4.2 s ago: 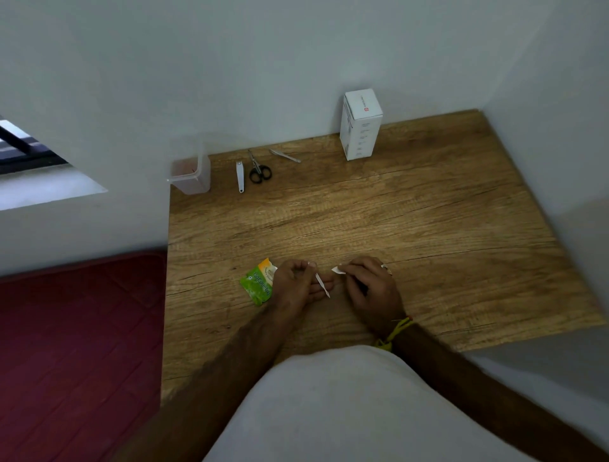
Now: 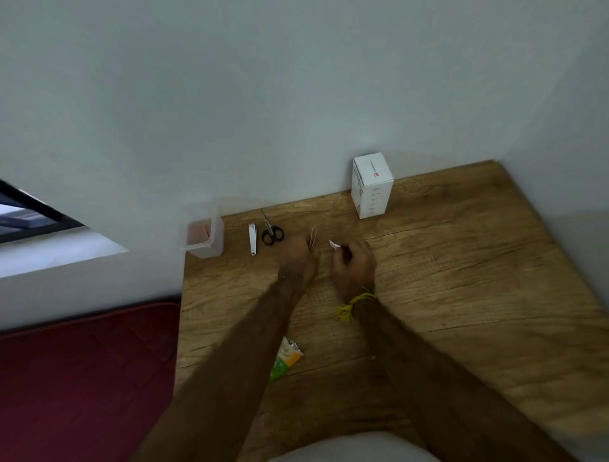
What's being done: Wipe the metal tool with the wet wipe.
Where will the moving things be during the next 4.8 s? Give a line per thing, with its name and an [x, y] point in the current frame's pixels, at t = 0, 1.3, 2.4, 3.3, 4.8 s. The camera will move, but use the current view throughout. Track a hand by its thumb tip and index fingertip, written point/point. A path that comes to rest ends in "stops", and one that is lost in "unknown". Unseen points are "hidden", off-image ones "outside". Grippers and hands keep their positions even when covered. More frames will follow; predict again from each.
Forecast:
curved-tip metal tweezers: [312, 240] [337, 329] stops
small white wet wipe: [334, 245] [334, 311] [339, 309] [336, 319] [339, 332]
left hand: [313, 250]/[311, 251] [343, 345]/[337, 325] stops
right hand: [339, 250]/[336, 247] [345, 317]/[338, 304] [345, 319]/[339, 305] [345, 329]/[337, 314] [348, 338]/[343, 326]

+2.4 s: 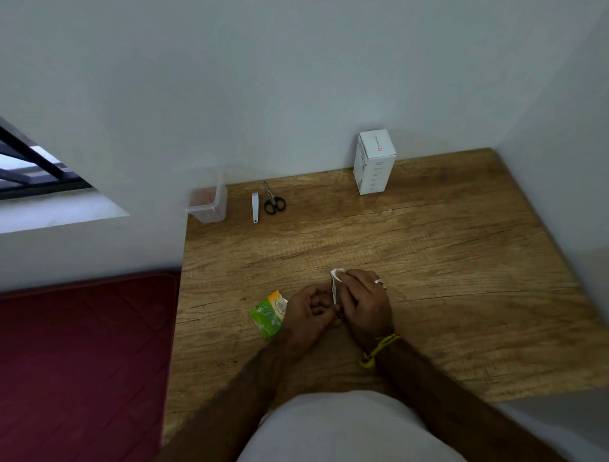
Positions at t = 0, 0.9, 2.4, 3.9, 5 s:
small white wet wipe: [337, 273] [333, 283] [335, 294] [338, 314] [352, 304]
left hand: [337, 312]/[334, 293] [334, 310]/[333, 294] [339, 310]/[336, 292] [333, 291]/[332, 299] [333, 289]/[337, 296]
right hand: [342, 283]/[336, 270] [341, 293]/[334, 279] [343, 300]/[339, 289] [345, 317]/[341, 310] [365, 310]/[358, 297]

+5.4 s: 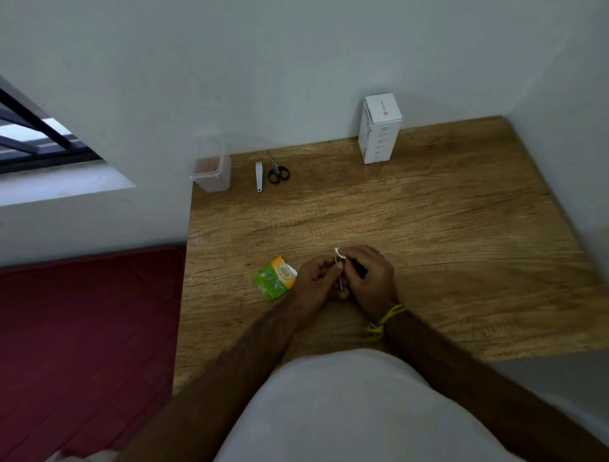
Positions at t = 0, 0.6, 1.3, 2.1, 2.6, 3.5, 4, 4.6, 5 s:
small white wet wipe: [339, 253] [335, 253] [339, 249] [334, 257] [337, 260] [336, 265] [338, 270] [339, 279] [342, 282]
left hand: [339, 265]/[346, 267] [337, 268]/[345, 263] [339, 271]/[347, 265] [337, 270]/[347, 268] [340, 277]/[349, 271] [343, 282]/[349, 268] [346, 281]/[352, 266] [338, 263]/[346, 268] [340, 265]/[346, 271]
right hand: [348, 259]/[342, 248] [345, 261]/[340, 249] [347, 257]/[342, 244] [344, 264]/[339, 254] [346, 267]/[341, 258] [344, 273]/[340, 263] [346, 277]/[341, 267] [346, 280]/[341, 272] [349, 286]/[345, 276]

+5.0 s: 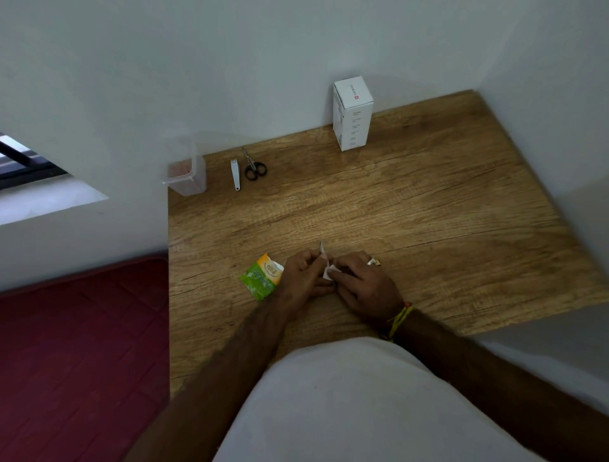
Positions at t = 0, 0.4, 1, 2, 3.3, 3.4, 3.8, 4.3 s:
small white wet wipe: [330, 272] [332, 277] [334, 283] [341, 248] [332, 250] [332, 250] [332, 246] [337, 254]
left hand: [326, 256]/[333, 261] [325, 256]/[331, 261] [323, 254]/[331, 257] [326, 266]/[325, 251] [334, 270]/[331, 259] stops
right hand: [337, 276]/[333, 266] [340, 282]/[334, 271] [340, 288]/[336, 279] [345, 250]/[343, 248] [336, 251]/[331, 252] [335, 251]/[330, 252] [336, 249]/[335, 253] [339, 254]/[334, 251]

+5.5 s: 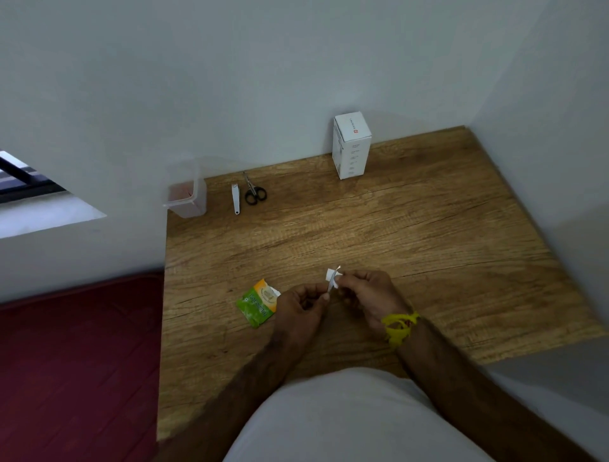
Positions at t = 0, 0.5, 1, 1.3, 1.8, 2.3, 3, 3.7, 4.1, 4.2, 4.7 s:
curved-tip metal tweezers: [331, 285] [332, 294] [329, 287] [331, 286] [332, 285] [332, 286] [333, 289] [334, 289] [332, 287] [324, 296] [325, 283]
small white wet wipe: [332, 276] [329, 280] [329, 285] [352, 270] [339, 279] [339, 279] [340, 283] [339, 286] [359, 261] [363, 260] [326, 270]
left hand: [328, 297]/[329, 287] [339, 300]/[332, 295] [328, 302]/[329, 293] [330, 299]/[330, 291] [329, 298]/[330, 293] [326, 299]/[330, 296] [327, 300]/[334, 296] [329, 300]/[333, 294] [325, 296]/[327, 291] [323, 293]/[324, 286] [326, 291]/[330, 281]
right hand: [333, 279]/[332, 281] [329, 281]/[329, 284] [328, 285]/[327, 285] [357, 271]/[355, 269] [345, 284]/[346, 277] [344, 286]/[344, 276] [342, 296]/[338, 284] [344, 297]/[340, 286] [365, 268]/[360, 259] [371, 265]/[367, 255] [334, 275]/[329, 268]

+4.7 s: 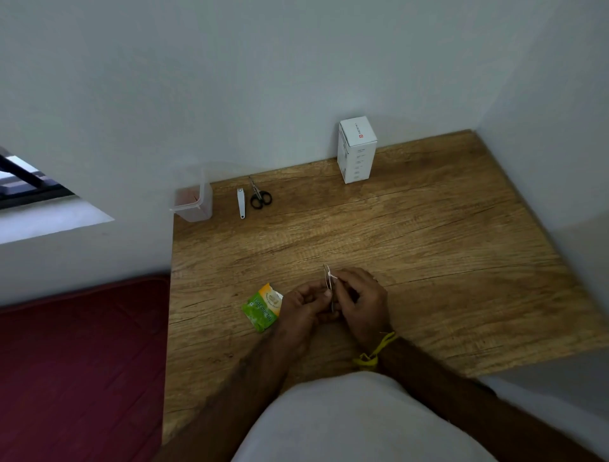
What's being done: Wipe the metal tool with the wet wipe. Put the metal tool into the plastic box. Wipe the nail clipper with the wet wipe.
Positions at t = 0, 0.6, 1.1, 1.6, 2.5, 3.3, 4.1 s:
curved-tip metal tweezers: [330, 288] [330, 290] [319, 287] [227, 242] hidden hidden hidden
small white wet wipe: [331, 275] [331, 287] [337, 265] [273, 241] [271, 225] [292, 212] [317, 252]
silver nail clipper: [241, 203] [241, 203] [241, 203] [241, 203] [241, 203] [240, 198] [304, 301]
left hand: [331, 296]/[335, 286] [331, 296]/[334, 289] [321, 291]/[320, 286] [222, 246]/[220, 239] [202, 185]/[200, 183] [237, 205]/[235, 207] [308, 307]/[306, 292]
right hand: [339, 280]/[334, 272] [341, 290]/[334, 283] [338, 265]/[338, 259] [273, 238]/[279, 240] [273, 225]/[277, 226] [299, 215]/[297, 212] [325, 253]/[323, 250]

